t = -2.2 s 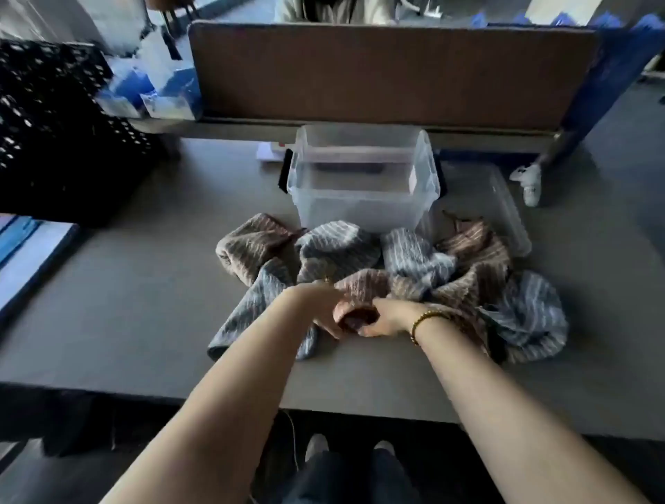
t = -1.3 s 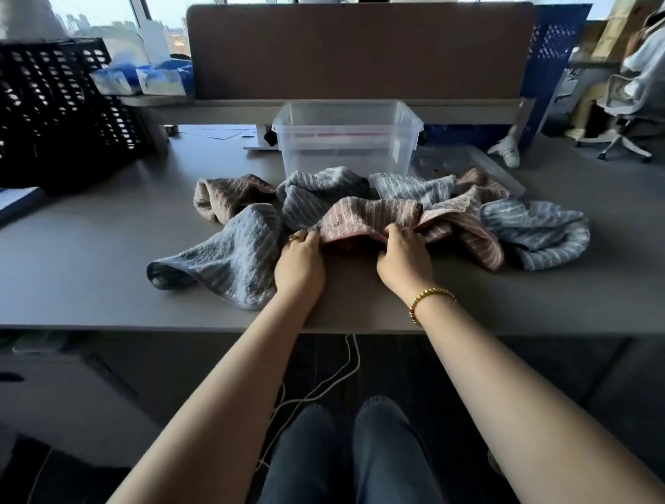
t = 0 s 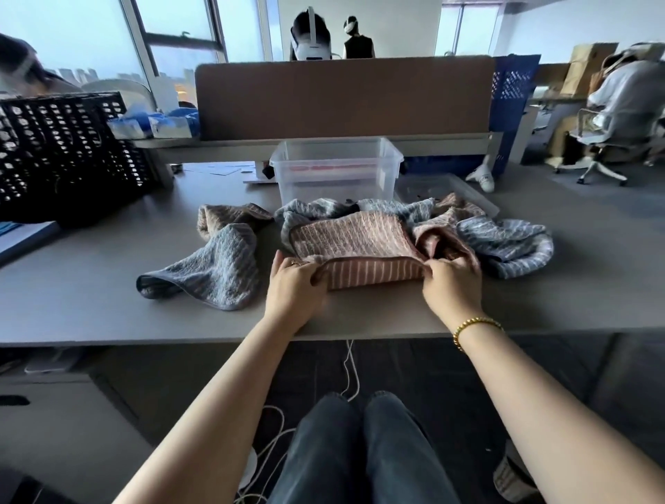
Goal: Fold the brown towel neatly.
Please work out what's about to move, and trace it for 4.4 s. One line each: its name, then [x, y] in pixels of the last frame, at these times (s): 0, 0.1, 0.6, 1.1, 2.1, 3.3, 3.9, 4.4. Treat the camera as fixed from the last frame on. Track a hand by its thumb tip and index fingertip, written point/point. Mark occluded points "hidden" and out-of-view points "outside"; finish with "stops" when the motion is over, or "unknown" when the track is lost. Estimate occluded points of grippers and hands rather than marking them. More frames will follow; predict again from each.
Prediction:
brown striped towel: [355, 249] [353, 253] [337, 288] [338, 283] [341, 280] [330, 278] [354, 278] [359, 277]
left hand: [323, 269]/[318, 266] [314, 261]/[307, 264] [293, 262]/[278, 284] [294, 258]/[283, 266] [290, 252]/[284, 254] [302, 254]/[288, 258] [320, 281]/[325, 276] [331, 270]/[320, 290]
right hand: [432, 270]/[428, 271] [413, 264]/[414, 269] [376, 265]/[391, 280] [392, 255]/[388, 258] [404, 252]/[403, 252] [379, 255]/[372, 253] [407, 276]/[380, 259] [361, 294]/[367, 277]

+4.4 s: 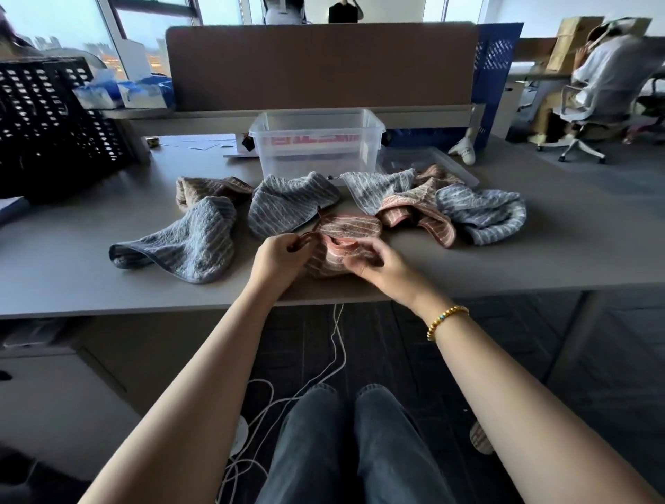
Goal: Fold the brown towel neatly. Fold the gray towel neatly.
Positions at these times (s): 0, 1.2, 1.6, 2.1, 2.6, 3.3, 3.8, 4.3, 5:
brown striped towel: [341, 245] [332, 218] [338, 214] [340, 216] [344, 226] [340, 226] [367, 212] stops
brown striped towel: [418, 210] [418, 210] [418, 210] [418, 210] [418, 210] [418, 210] [418, 210] [462, 197] [455, 172]
left hand: [313, 239]/[302, 258] [311, 218]/[305, 218] [313, 217]/[313, 225] [304, 203]/[295, 214] [320, 231]/[303, 225] [327, 237]/[325, 221] [381, 218]/[379, 205] [434, 213]/[430, 207] [408, 161]/[431, 147]
right hand: [342, 260]/[348, 245] [361, 208]/[367, 213] [363, 211]/[365, 221] [376, 198]/[378, 209] [367, 229]/[379, 227] [352, 235]/[347, 228] [442, 228]/[444, 220] [472, 219]/[480, 214] [489, 183]/[481, 182]

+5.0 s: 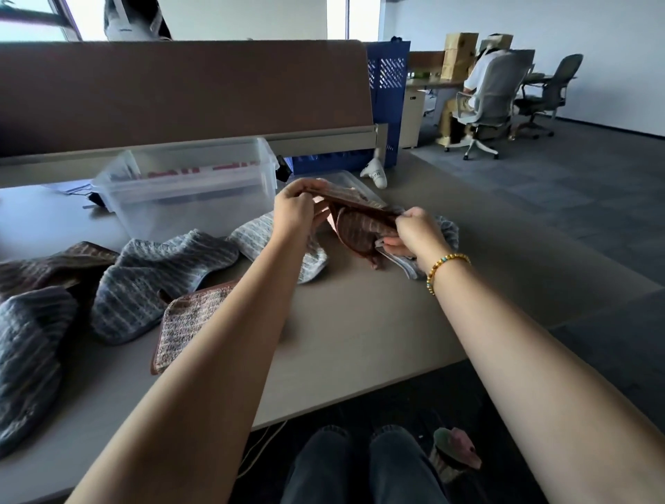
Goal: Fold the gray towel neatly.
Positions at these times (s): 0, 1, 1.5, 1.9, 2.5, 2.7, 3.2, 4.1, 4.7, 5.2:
brown striped towel: [359, 220] [339, 176] [347, 284] [353, 300] [346, 294] [344, 285] [343, 289] [347, 287] [378, 273] [375, 274]
left hand: [304, 209]/[326, 192] [267, 151]/[281, 146] [328, 290]/[327, 288] [323, 294]/[310, 323] [299, 273]/[279, 283] [298, 233]/[293, 250] [300, 257]/[295, 264] [300, 253]/[292, 251] [368, 257]/[343, 256] [373, 247]/[366, 234]
right hand: [399, 223]/[391, 222] [408, 148]/[399, 144] [414, 278]/[410, 292] [425, 289]/[443, 319] [412, 272]/[413, 284] [410, 261]/[410, 274] [405, 257]/[407, 264] [400, 261]/[418, 255] [417, 224]/[413, 225] [442, 233]/[443, 241]

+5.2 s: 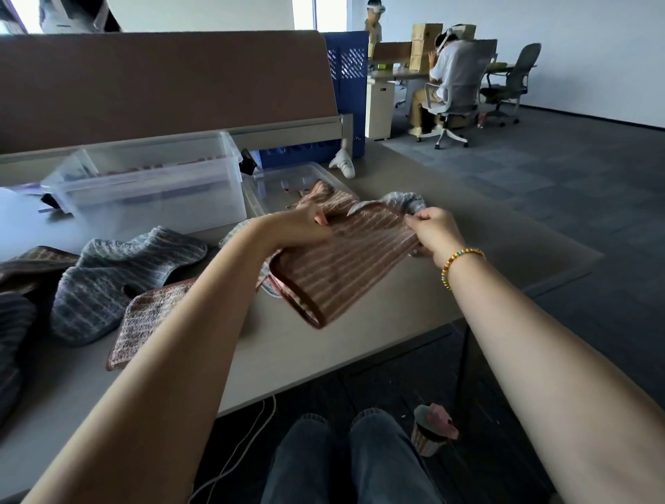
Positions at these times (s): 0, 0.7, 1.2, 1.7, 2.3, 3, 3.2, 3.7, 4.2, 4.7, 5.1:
brown striped towel: [341, 260] [352, 288] [370, 282] [370, 289] [361, 278] [364, 270] stops
left hand: [336, 233]/[330, 222] [290, 316]/[334, 299] [332, 272]/[321, 303] [340, 268]/[335, 282] [332, 252]/[325, 267] [327, 244]/[326, 248] [323, 241]/[322, 245] [317, 234]/[310, 226] [337, 266]/[313, 256] [329, 287]/[312, 261] [337, 282]/[318, 267]
right hand: [404, 217]/[405, 224] [397, 277]/[383, 252] [399, 316]/[396, 275] [404, 262]/[412, 284] [387, 244]/[392, 257] [373, 230]/[369, 236] [376, 230]/[373, 239] [398, 230]/[397, 237] [401, 255]/[419, 270] [394, 260]/[415, 264] [371, 255]/[378, 256]

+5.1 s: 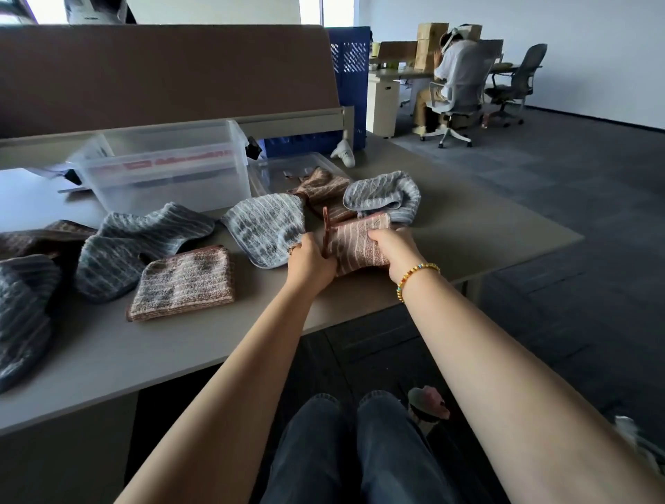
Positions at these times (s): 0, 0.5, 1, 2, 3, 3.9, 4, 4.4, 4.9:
brown striped towel: [356, 242] [228, 228] [187, 258] [176, 276] stops
gray striped towel: [265, 227] [265, 227] [265, 227] [262, 225] [309, 211] [316, 235] [314, 235] [329, 256] [338, 255]
left hand: [332, 254]/[315, 241] [190, 230]/[196, 234] [143, 263]/[122, 254] [230, 237]/[246, 220] [251, 167]/[254, 164] [273, 245]/[267, 241] [289, 265]/[281, 248] [277, 252]/[263, 245] [279, 226]/[272, 235]
right hand: [364, 230]/[371, 233] [253, 221]/[259, 216] [207, 242]/[230, 228] [288, 256]/[282, 248] [372, 213]/[368, 218] [372, 258]/[358, 250] [373, 264]/[353, 254] [389, 246]/[386, 249] [390, 215]/[398, 234]

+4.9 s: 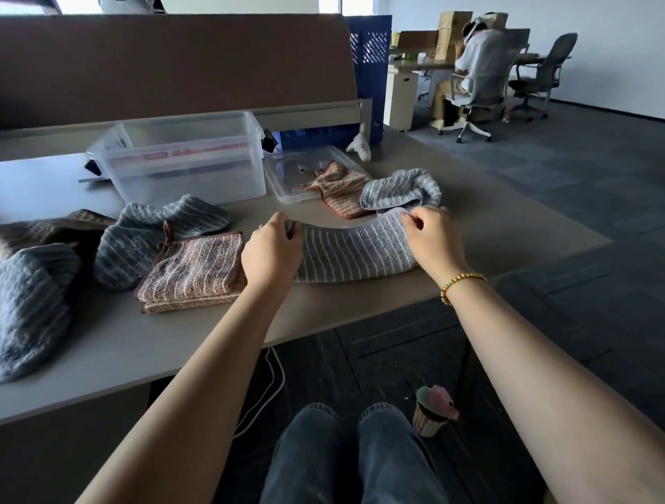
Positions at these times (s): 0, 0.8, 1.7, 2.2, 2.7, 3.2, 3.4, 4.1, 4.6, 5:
gray striped towel: [353, 253] [353, 248] [357, 250] [356, 249] [350, 250] [342, 248] [350, 248] [343, 236] [343, 249] [341, 249]
left hand: [294, 221]/[286, 231] [296, 227]/[298, 229] [297, 227]/[304, 228] [293, 231]/[297, 229] [327, 240]/[300, 249] [310, 240]/[314, 222] [305, 276]/[334, 250] [322, 238]/[313, 258] [308, 239]/[314, 248] [307, 230]/[301, 232]
right hand: [407, 213]/[415, 233] [409, 217]/[411, 234] [414, 220]/[410, 231] [407, 220]/[408, 227] [386, 194]/[386, 201] [378, 229]/[367, 211] [392, 246]/[374, 230] [361, 227]/[371, 225] [362, 220]/[363, 227] [347, 207]/[362, 225]

